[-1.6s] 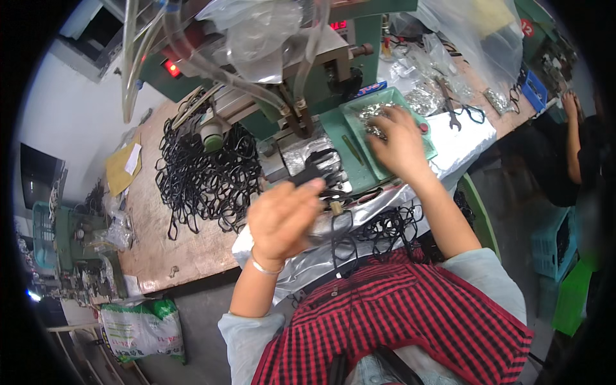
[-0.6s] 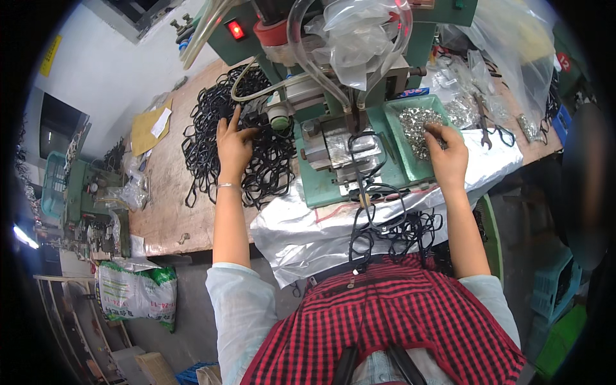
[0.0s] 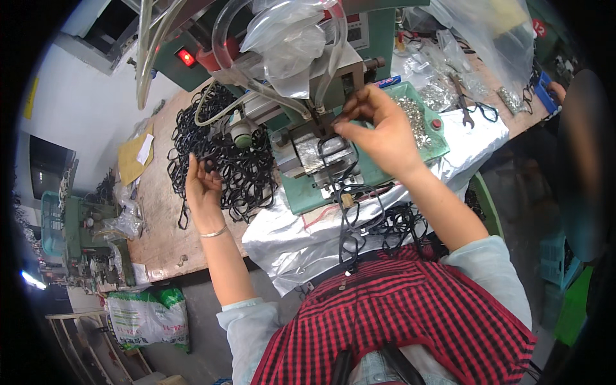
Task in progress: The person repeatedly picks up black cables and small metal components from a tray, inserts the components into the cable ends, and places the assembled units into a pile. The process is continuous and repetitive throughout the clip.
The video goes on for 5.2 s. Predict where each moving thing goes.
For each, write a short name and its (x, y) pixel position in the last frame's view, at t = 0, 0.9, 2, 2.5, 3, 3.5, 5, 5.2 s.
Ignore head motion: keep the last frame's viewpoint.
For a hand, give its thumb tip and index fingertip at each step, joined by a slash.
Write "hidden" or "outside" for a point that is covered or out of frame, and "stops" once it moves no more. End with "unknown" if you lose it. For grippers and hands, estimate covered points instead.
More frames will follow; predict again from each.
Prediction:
black eyeglass frame: (207, 166) (339, 167) (337, 169) (337, 169) hidden hidden hidden hidden
black eyeglass frame: hidden hidden hidden (246, 175) (203, 140) (340, 167) stops
black eyeglass frame: hidden hidden hidden hidden hidden hidden (232, 174) (201, 170)
left hand: (190, 156)/(197, 158) (351, 194)/(343, 197) (257, 153)/(256, 149) (249, 166)/(250, 170) (202, 148)/(188, 138) (344, 193)/(343, 195) (226, 176)/(228, 169) (208, 171)/(202, 153)
right hand: (342, 126)/(345, 107) (404, 133)/(406, 122) (399, 118)/(400, 111) (340, 130)/(341, 103) (331, 133)/(329, 104) (399, 130)/(400, 121) (337, 130)/(342, 100) (331, 130)/(334, 100)

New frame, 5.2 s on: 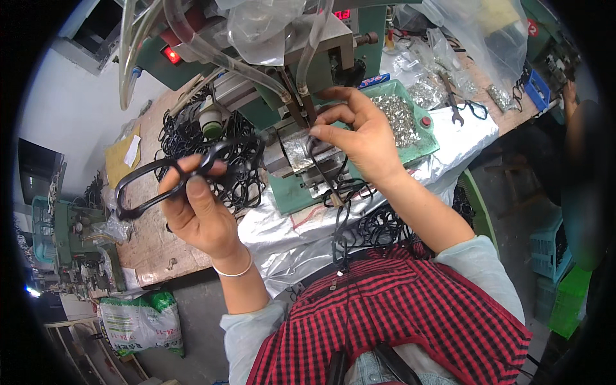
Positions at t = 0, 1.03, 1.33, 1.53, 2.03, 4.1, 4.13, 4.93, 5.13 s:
black eyeglass frame: (188, 173) (326, 169) (326, 169) (326, 169) (326, 169) hidden hidden hidden hidden
black eyeglass frame: hidden hidden hidden hidden (202, 160) (327, 165) (327, 165) hidden hidden
black eyeglass frame: hidden hidden hidden hidden hidden (209, 160) (210, 159) (198, 125) (260, 179)
left hand: (195, 174)/(188, 156) (323, 209)/(329, 206) (197, 150)/(190, 143) (214, 145)/(210, 141) (205, 159)/(203, 161) (220, 163)/(211, 170) (220, 164)/(213, 171) (186, 137)/(170, 131) (267, 182)/(242, 177)
right hand: (318, 130)/(321, 99) (396, 118)/(397, 114) (394, 121)/(393, 115) (395, 125)/(393, 118) (342, 129)/(341, 105) (414, 137)/(413, 131) (417, 140)/(417, 135) (314, 131)/(320, 96) (337, 144)/(328, 113)

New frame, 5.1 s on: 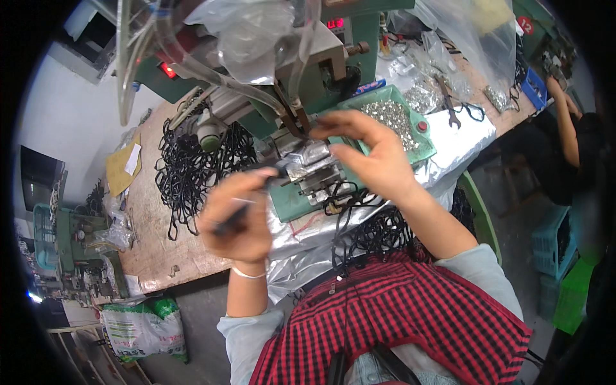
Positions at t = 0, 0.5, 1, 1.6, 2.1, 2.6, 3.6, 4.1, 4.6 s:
black eyeglass frame: (258, 189) (324, 173) (324, 174) (324, 174) hidden hidden hidden hidden hidden
black eyeglass frame: hidden hidden hidden (203, 166) (200, 140) (323, 175) (322, 173) (322, 173) hidden
black eyeglass frame: hidden hidden hidden hidden hidden hidden hidden (233, 178) (194, 146)
left hand: (265, 192)/(240, 189) (332, 199)/(328, 200) (191, 184)/(185, 181) (207, 169)/(207, 168) (189, 160)/(171, 146) (330, 198)/(329, 202) (239, 179)/(238, 166) (238, 179)/(236, 173) (190, 162)/(180, 142)
right hand: (334, 152)/(324, 121) (384, 129)/(386, 123) (370, 113)/(369, 106) (361, 134)/(355, 125) (310, 140)/(313, 105) (387, 134)/(390, 126) (371, 112)/(368, 106) (344, 136)/(337, 127) (310, 140)/(316, 98)

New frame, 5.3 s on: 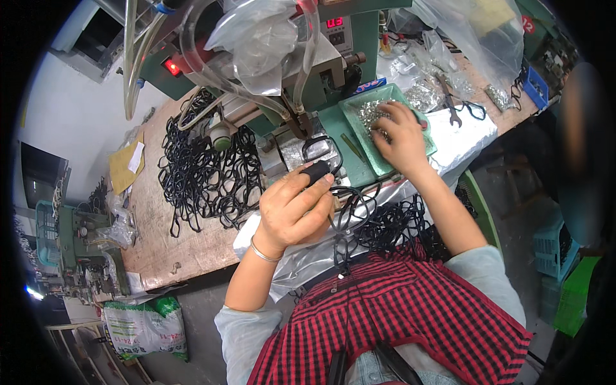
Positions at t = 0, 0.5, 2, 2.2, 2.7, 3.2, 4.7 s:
black eyeglass frame: hidden hidden (304, 180) (323, 169) (323, 170) (323, 170) hidden
left hand: (326, 196)/(329, 195) (163, 226)/(154, 224) (307, 206)/(299, 203) (327, 191)/(332, 191) (261, 251)/(257, 254) (255, 183)/(245, 181) (327, 194)/(328, 194)
right hand: (378, 134)/(377, 124) (389, 119)/(389, 110) (359, 130)/(353, 115) (385, 133)/(388, 122) (400, 127)/(402, 125) (394, 122)/(392, 118) (385, 133)/(386, 125)

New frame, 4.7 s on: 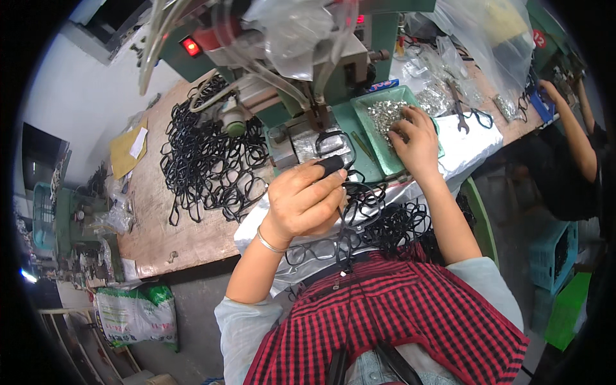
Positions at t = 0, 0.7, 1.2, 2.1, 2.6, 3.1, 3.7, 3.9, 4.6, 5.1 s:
black eyeglass frame: hidden hidden hidden (308, 206) (338, 169) (336, 164) (336, 164) (336, 164) hidden hidden
black eyeglass frame: hidden hidden hidden hidden hidden hidden hidden (228, 168) (332, 166) (338, 163)
left hand: (338, 189)/(340, 189) (198, 205)/(194, 188) (221, 156)/(218, 156) (292, 180)/(308, 171) (333, 168)/(350, 175) (177, 211)/(178, 212) (215, 155)/(218, 160) (230, 166)/(233, 163) (328, 192)/(332, 182) (329, 197)/(326, 187)
right hand: (396, 133)/(398, 126) (392, 112)/(390, 105) (396, 134)/(392, 128) (353, 136)/(349, 113) (383, 130)/(382, 122) (406, 109)/(404, 103) (383, 127)/(379, 115) (334, 129)/(340, 98) (387, 128)/(388, 117) (393, 128)/(398, 117)

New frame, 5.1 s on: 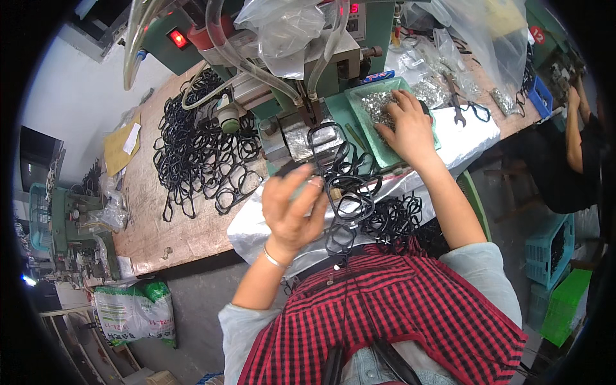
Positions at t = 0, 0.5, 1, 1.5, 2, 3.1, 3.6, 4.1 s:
black eyeglass frame: hidden hidden (214, 173) (184, 118) (328, 166) (325, 160) (325, 160) hidden
black eyeglass frame: hidden hidden hidden hidden (232, 188) (231, 189) (229, 175) (214, 230)
left hand: (320, 192)/(317, 182) (276, 208)/(275, 195) (221, 176)/(216, 175) (187, 128)/(189, 111) (321, 163)/(343, 172) (236, 197)/(234, 192) (227, 171)/(222, 172) (227, 236)/(205, 238)
right hand: (386, 120)/(391, 109) (395, 114)/(397, 108) (389, 128)/(384, 121) (314, 124)/(319, 91) (392, 124)/(395, 115) (408, 126)/(408, 121) (330, 119)/(331, 96) (325, 132)/(322, 95)

